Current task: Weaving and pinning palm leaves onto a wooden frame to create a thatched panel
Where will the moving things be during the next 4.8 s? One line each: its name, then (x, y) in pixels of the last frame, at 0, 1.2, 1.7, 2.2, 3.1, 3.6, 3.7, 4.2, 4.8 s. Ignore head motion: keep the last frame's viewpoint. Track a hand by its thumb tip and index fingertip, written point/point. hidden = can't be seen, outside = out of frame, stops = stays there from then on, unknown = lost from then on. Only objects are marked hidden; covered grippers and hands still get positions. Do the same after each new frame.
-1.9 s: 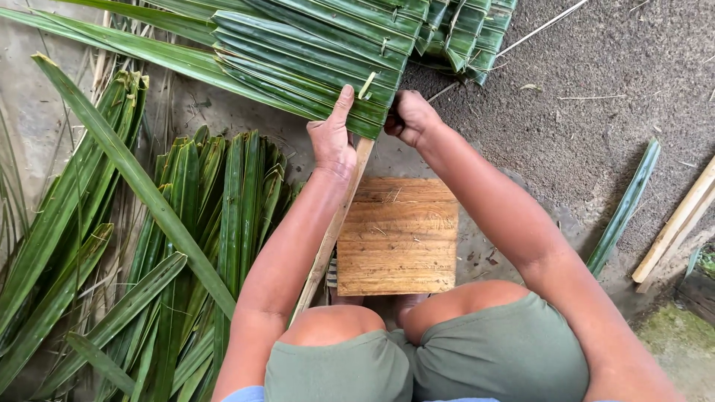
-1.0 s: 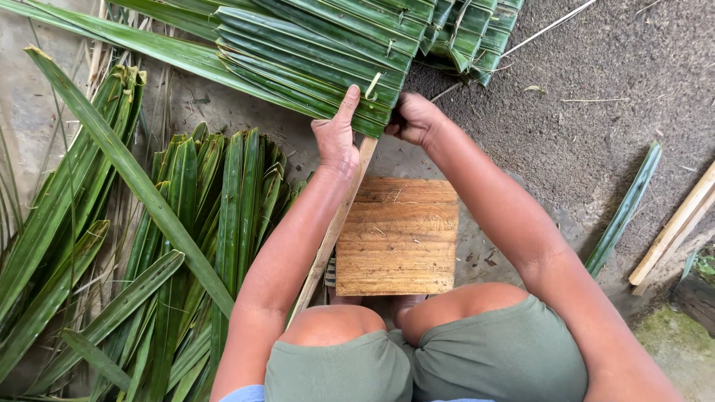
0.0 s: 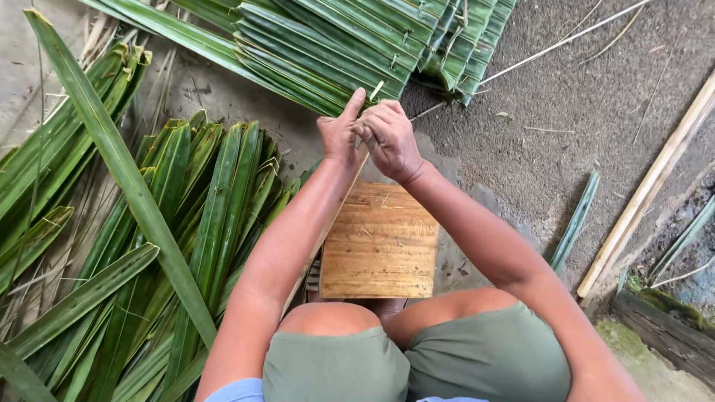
long green palm leaf: (128, 179) (128, 179) (128, 179) (128, 179) (151, 219) (413, 190) (426, 178) (502, 174) outside
long green palm leaf: (76, 304) (76, 304) (76, 304) (76, 304) (76, 304) (76, 304) (76, 304) (80, 320) (314, 309)
thatched palm panel on a wooden slat: (341, 39) (349, 13) (346, 17) (345, 59) stops
thin pale stitching strip: (377, 92) (368, 126) stops
left hand: (365, 95)/(359, 112) (336, 86)/(312, 114) (336, 88)/(313, 113) (314, 173)/(306, 160) (164, 240)/(157, 227) (324, 253)/(327, 237) (321, 244)/(321, 226) (152, 277)/(138, 259) unknown
right hand: (357, 125)/(356, 133) (325, 53)/(333, 31) (334, 44)/(330, 29) (465, 135)/(470, 118) (423, 346)/(425, 328) (463, 160)/(458, 140) (470, 166)/(467, 149) (590, 148)/(588, 131) outside

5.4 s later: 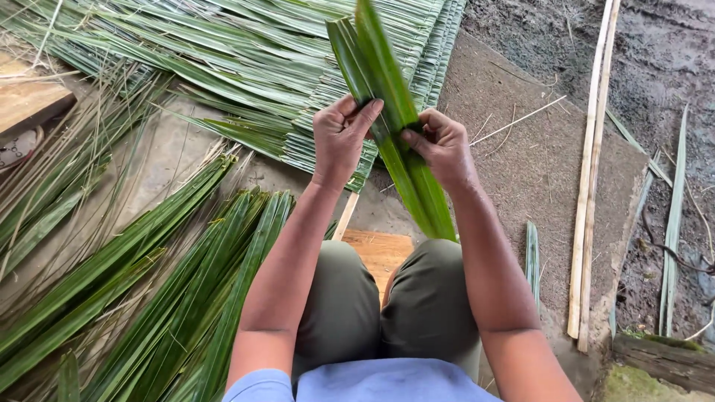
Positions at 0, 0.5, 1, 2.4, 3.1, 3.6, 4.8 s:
long green palm leaf: (404, 123) (399, 128) (383, 127) (344, 203) (346, 200) (356, 192) (360, 193)
long green palm leaf: (374, 112) (374, 122) (363, 140) (343, 225) (342, 221) (356, 212) (359, 210)
left hand: (378, 104)/(379, 104) (376, 107)/(377, 102) (343, 100)/(336, 100) (305, 195)/(296, 199) (352, 197)/(344, 197) (357, 185)/(349, 184) (357, 188)/(350, 189)
right hand: (395, 135)/(402, 128) (392, 138)/(398, 139) (391, 155)/(391, 149) (363, 212)/(361, 206) (362, 211)/(361, 205) (371, 195)/(370, 190) (372, 197)/(376, 197)

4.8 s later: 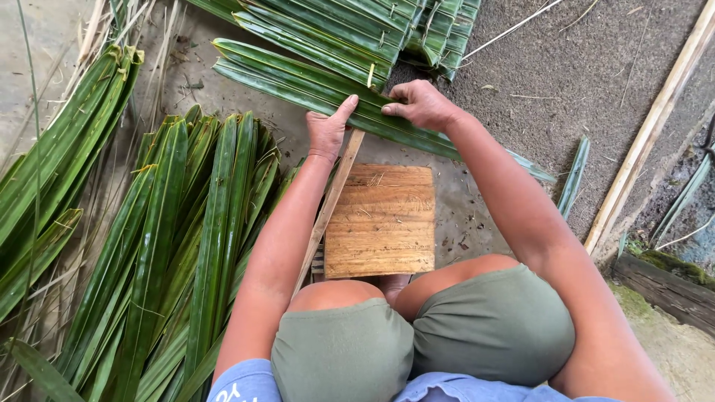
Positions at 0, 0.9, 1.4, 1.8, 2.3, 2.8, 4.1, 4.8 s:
long green palm leaf: (363, 104) (365, 104) (369, 102) (367, 101) (354, 99) (324, 83) (299, 81) (298, 86)
long green palm leaf: (357, 118) (359, 119) (364, 116) (364, 116) (349, 114) (321, 104) (290, 100) (292, 104)
left hand: (358, 95)/(347, 94) (358, 100)/(347, 94) (362, 93)/(349, 86) (363, 94)/(351, 90) (360, 91)/(352, 98) (317, 88)/(314, 86) (357, 97)/(340, 95) (346, 110)/(334, 110)
right hand: (381, 114)/(387, 110) (397, 100)/(398, 94) (382, 113)/(393, 110) (377, 108)/(388, 104) (359, 101)/(364, 100) (362, 103)/(364, 101) (361, 92)/(357, 88) (367, 124)/(369, 134)

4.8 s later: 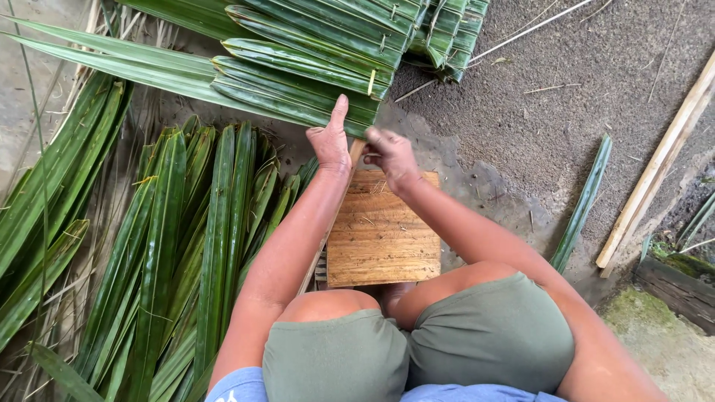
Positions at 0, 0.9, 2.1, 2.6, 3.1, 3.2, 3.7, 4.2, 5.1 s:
left hand: (346, 113)/(334, 113) (355, 100)/(344, 104) (354, 97)/(339, 94) (352, 100)/(330, 94) (355, 91)/(344, 106) (350, 98)/(341, 116) (351, 99)/(338, 101) (352, 96)/(344, 106) (357, 103)/(344, 108)
right hand: (365, 129)/(368, 138) (374, 124)/(367, 131) (370, 120)/(363, 101) (365, 123)/(359, 102) (375, 115)/(367, 113) (370, 120)/(366, 118) (374, 111)/(370, 111) (380, 104)/(374, 106) (363, 128)/(368, 122)

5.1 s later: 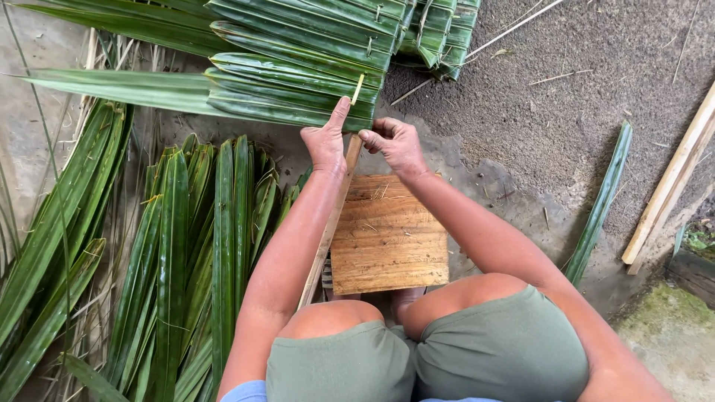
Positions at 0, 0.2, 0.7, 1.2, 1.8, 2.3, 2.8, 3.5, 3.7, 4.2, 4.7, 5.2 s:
long green palm leaf: (290, 93) (285, 91) (288, 87) (286, 81) (290, 78) (290, 81) (288, 86) (287, 81) (281, 86) stops
long green palm leaf: (285, 111) (281, 108) (283, 101) (282, 97) (285, 91) (286, 95) (284, 99) (283, 94) (277, 99) stops
thatched palm panel on a wooden slat: (315, 42) (313, 40) (317, 28) (316, 12) (323, 8) (325, 24) (323, 35) (321, 23) (316, 39) (311, 48) (314, 50) (313, 56)
thin pale stitching strip: (357, 89) (357, 89) (367, 84) (372, 81) (346, 92) (361, 84) (358, 91) (349, 89) (352, 94) (357, 91) stops
left hand: (351, 107)/(339, 112) (353, 100)/(339, 103) (356, 90)/(340, 89) (368, 93)/(353, 97) (362, 93)/(346, 97) (362, 91)/(349, 96) (362, 86)/(348, 91) (357, 91)/(347, 96) (362, 85)/(348, 94) (354, 88)/(340, 90) stops
right hand: (358, 132)/(362, 125) (370, 92)/(368, 91) (356, 90)/(362, 84) (362, 85)/(368, 80) (372, 67)/(342, 71) (369, 82)/(371, 75) (356, 89)/(361, 86) (355, 92)/(354, 92) (355, 99)/(355, 97) (351, 100)/(354, 91) (360, 96)/(362, 98) (367, 102)/(367, 108)

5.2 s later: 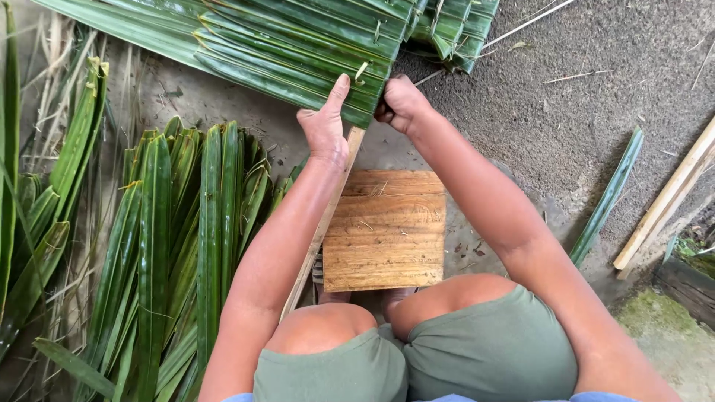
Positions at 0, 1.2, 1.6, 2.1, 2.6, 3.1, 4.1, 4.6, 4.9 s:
long green palm leaf: (277, 69) (279, 71) (273, 70) (266, 71) (266, 65) (284, 44) (277, 49) hidden hidden
long green palm leaf: (270, 84) (272, 84) (268, 85) (263, 84) (264, 78) (277, 64) (269, 67) hidden hidden
thatched palm panel on a wooden slat: (313, 33) (313, 40) (307, 41) (294, 38) (290, 37) (311, 3) (317, 64) stops
thin pale stitching strip: (361, 73) (366, 72) (363, 73) (356, 76) (357, 106) (358, 99) hidden hidden hidden
left hand: (355, 76)/(337, 76) (348, 78)/(340, 74) (346, 79)/(321, 104) (347, 73)/(340, 98) (349, 67)/(335, 104) (357, 71)/(346, 78) (285, 346)/(280, 326) (243, 393)/(243, 389) (194, 321)/(206, 320)
right hand: (369, 87)/(369, 93) (365, 90)/(378, 94) (399, 95)/(388, 104) (337, 118)/(338, 103) (371, 102)/(369, 126) (364, 106)/(349, 129) (499, 283)/(495, 274) (485, 331)/(480, 324) (514, 340)/(509, 335)

